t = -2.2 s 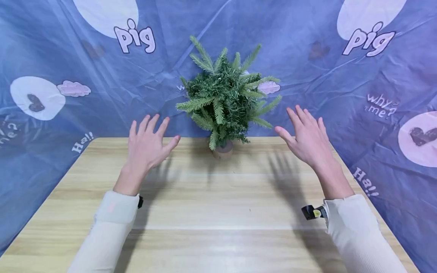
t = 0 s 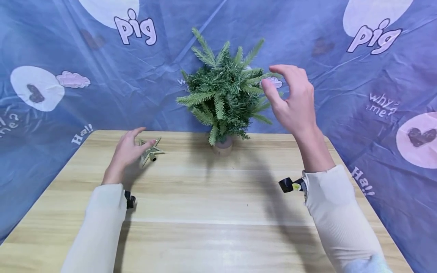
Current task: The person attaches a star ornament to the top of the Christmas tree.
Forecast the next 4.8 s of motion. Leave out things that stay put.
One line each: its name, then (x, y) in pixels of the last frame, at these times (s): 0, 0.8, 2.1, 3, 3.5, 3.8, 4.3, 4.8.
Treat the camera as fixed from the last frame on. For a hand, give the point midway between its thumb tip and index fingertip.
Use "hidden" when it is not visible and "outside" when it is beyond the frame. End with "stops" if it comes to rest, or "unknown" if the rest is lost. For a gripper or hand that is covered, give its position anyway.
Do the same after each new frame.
gold star tree topper: (150, 150) (150, 150) (149, 149) (149, 149) (147, 141) (148, 139) (149, 133) (152, 127)
left hand: (151, 134) (149, 141) (148, 153) (148, 155) (147, 150) (146, 144) (147, 138) (148, 132)
right hand: (272, 72) (250, 74) (247, 81) (249, 82) stops

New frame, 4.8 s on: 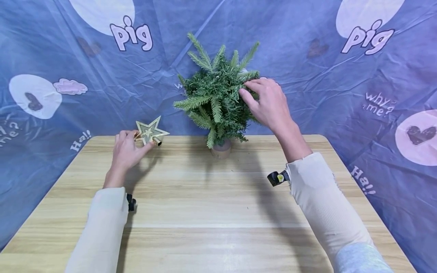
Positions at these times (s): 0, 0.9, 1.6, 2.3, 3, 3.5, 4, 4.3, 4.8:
gold star tree topper: (150, 132) (149, 124) (149, 116) (150, 107) (151, 98) (154, 90) (157, 81) (159, 75) (165, 68)
left hand: (146, 137) (147, 130) (148, 123) (149, 116) (150, 107) (153, 98) (156, 91) (159, 84) (165, 76)

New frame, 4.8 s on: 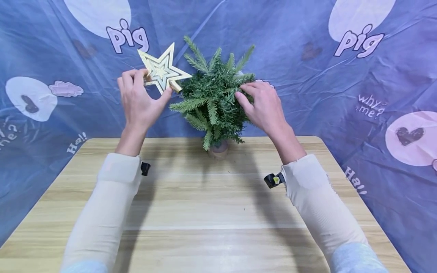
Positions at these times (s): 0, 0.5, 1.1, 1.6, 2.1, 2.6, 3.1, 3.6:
gold star tree topper: (162, 71) (171, 63) (180, 55) (186, 49) (186, 44) (191, 39) (196, 31) (200, 30)
left hand: (161, 79) (171, 72) (180, 62) (186, 57) (187, 52) (192, 46) (197, 39) (201, 36)

